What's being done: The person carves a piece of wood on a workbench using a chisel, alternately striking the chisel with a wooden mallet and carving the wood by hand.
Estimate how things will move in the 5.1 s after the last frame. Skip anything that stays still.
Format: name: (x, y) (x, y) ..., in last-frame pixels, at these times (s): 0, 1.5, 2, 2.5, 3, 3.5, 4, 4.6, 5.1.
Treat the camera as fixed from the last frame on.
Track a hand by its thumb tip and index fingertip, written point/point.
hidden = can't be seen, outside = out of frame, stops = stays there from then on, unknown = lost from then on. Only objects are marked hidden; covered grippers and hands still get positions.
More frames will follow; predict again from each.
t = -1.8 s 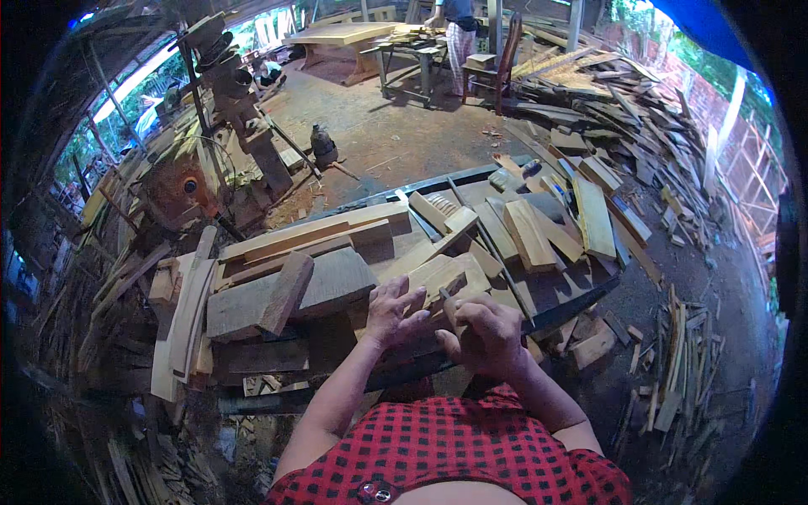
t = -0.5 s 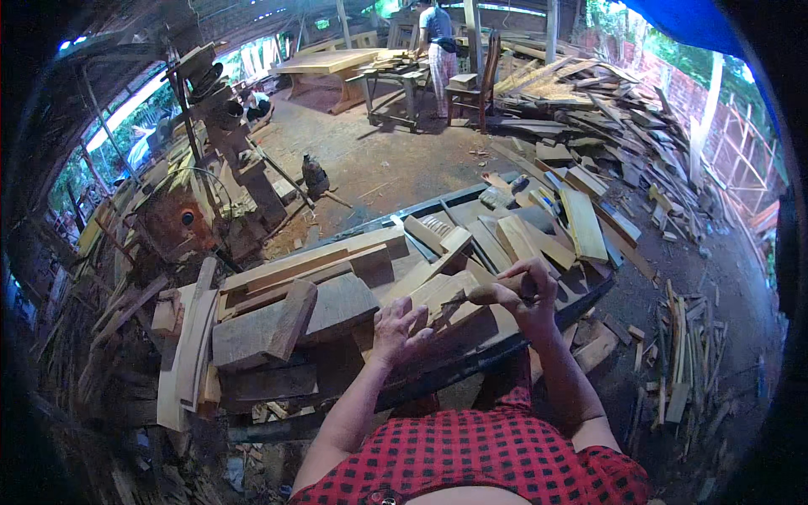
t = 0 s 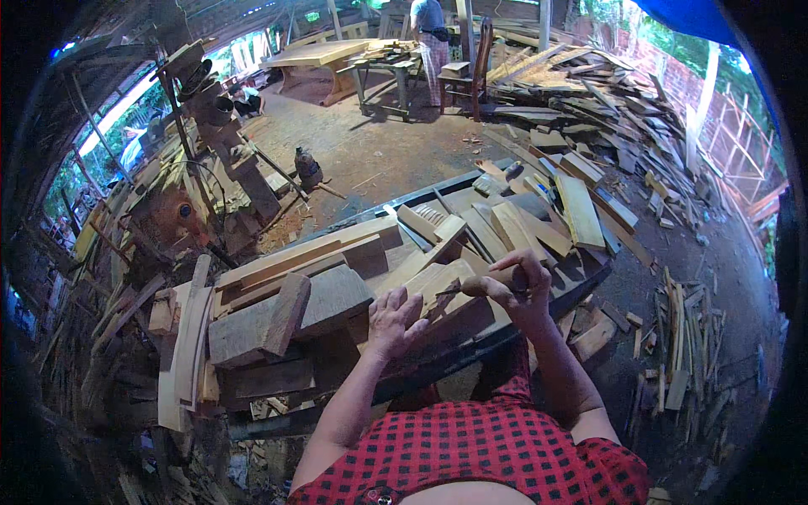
wooden-handled chisel: (480, 287) (441, 252) (449, 246) (452, 241) (431, 244) (426, 264) (415, 251) stops
left hand: (425, 324)/(417, 296) (426, 324)/(420, 301) (424, 326)/(420, 301) (423, 327)/(415, 297) (423, 325)/(393, 279) (423, 325)/(396, 280) (422, 326)/(395, 280) (433, 249)/(425, 230) (439, 246)/(432, 232)
right hand: (485, 280)/(500, 270) (425, 233)/(442, 221) (435, 219)/(451, 211) (439, 214)/(462, 206) (422, 214)/(437, 207) (423, 249)/(436, 239) (405, 234)/(414, 224) (408, 241)/(410, 223) (509, 260)/(529, 219)

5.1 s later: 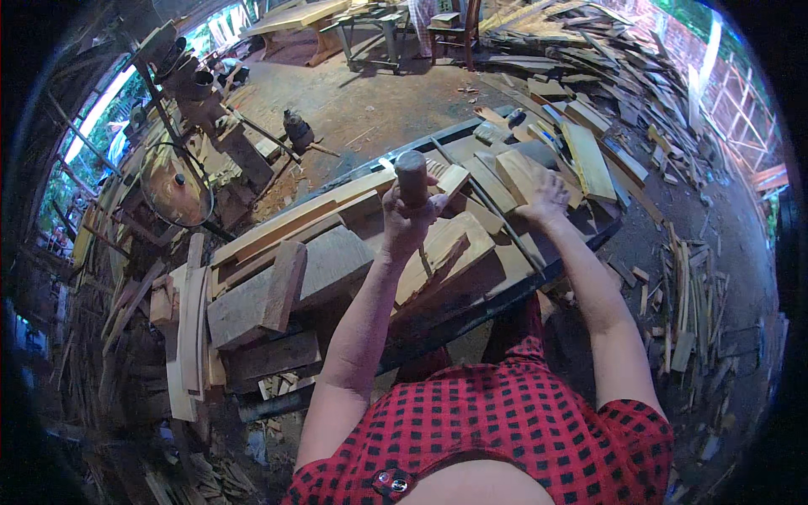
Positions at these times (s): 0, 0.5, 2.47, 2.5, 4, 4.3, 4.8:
wooden-handled chisel: (414, 202) (416, 203) (442, 196) (442, 195) (442, 198) (485, 220) (496, 239)
rectangular wooden block mallet: (523, 179) (513, 165) (488, 149) (493, 140) (529, 182) stops
left hand: (443, 199)/(435, 185) (445, 199)/(435, 193) (464, 210)/(460, 190) (464, 210)/(460, 190) (435, 276)/(409, 247) (433, 276)/(403, 245) (430, 278)/(413, 254)
right hand: (517, 211)/(536, 169) (528, 192)/(537, 172) (533, 186)/(518, 145) (540, 177)/(523, 143) (440, 174)/(446, 163) (508, 185)/(519, 189) (525, 228)/(532, 226)

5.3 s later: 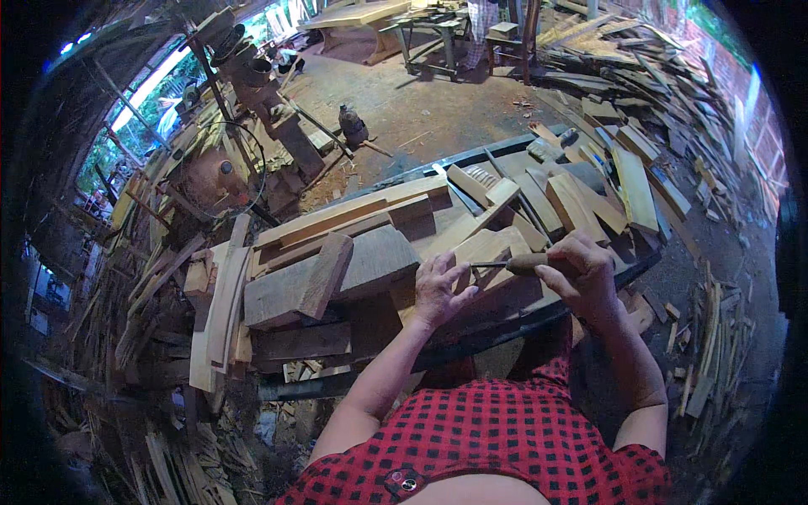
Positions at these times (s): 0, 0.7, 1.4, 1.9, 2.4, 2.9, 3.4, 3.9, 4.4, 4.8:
wooden-handled chisel: (520, 264) (511, 268) (513, 267) (516, 271) (504, 261) (510, 252) (504, 247) (511, 241) stops
rectangular wooden block mallet: (574, 208) (574, 208) (574, 208) (574, 208) (574, 208) (574, 208) (573, 202) (590, 184) (620, 203) (579, 228)
left hand: (473, 291)/(465, 267) (472, 290)/(464, 265) (471, 291)/(462, 263) (472, 290)/(463, 264) (483, 288)/(468, 252) (526, 266)/(523, 234) (525, 258)/(517, 238) (530, 253)/(521, 239) (527, 251)/(521, 238) (531, 259)/(533, 241)
right hand: (543, 270)/(554, 258) (534, 274)/(543, 264) (536, 271)/(531, 261) (539, 274)/(549, 267) (509, 259)/(519, 248) (539, 219)/(543, 197) (566, 237)/(584, 199) (603, 241)/(623, 202) (615, 274)/(652, 220) (595, 287)/(612, 225)

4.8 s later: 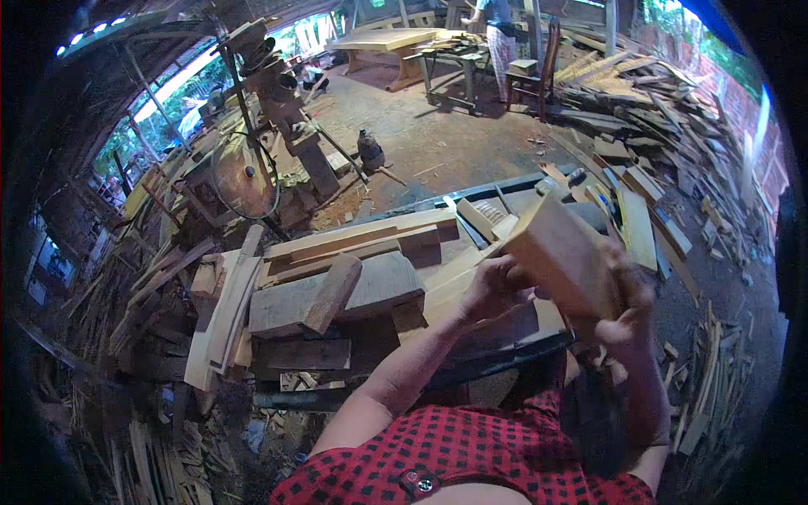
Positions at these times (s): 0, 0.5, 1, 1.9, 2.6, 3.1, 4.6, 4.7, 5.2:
wooden-handled chisel: (513, 278) (517, 276) (507, 269) (515, 276) (489, 322) (494, 346) (493, 292) (489, 287) (485, 268)
rectangular wooden block mallet: (568, 263) (636, 231) (635, 224) (568, 253) stops
left hand: (529, 292)/(532, 275) (529, 292)/(530, 273) (524, 282)/(519, 266) (527, 293)/(525, 279) (466, 326)/(456, 295) (465, 319)/(451, 285) (468, 326)/(461, 292) (468, 325)/(460, 290) (509, 277)/(509, 252)
right hand: (585, 320)/(605, 262) (622, 317)/(658, 258) (616, 270)/(644, 231) (546, 274)/(554, 240) (488, 351)/(497, 330) (497, 391)/(511, 371) (508, 288)/(517, 270) (497, 283)/(509, 266) (535, 235)/(530, 222)

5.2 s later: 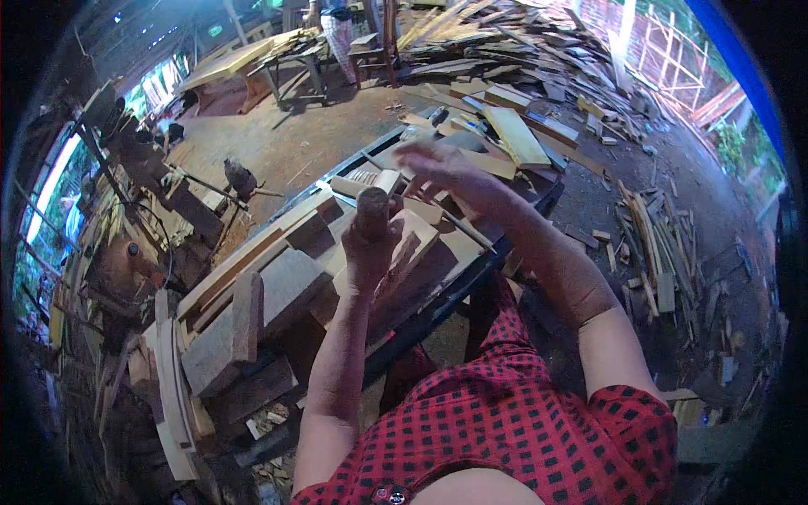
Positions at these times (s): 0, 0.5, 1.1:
wooden-handled chisel: (372, 221) (376, 220) (397, 211)
rectangular wooden block mallet: (457, 202) (457, 177) (557, 54)
right hand: (406, 164)/(399, 160) (457, 208)/(483, 180) (500, 147)/(512, 94)

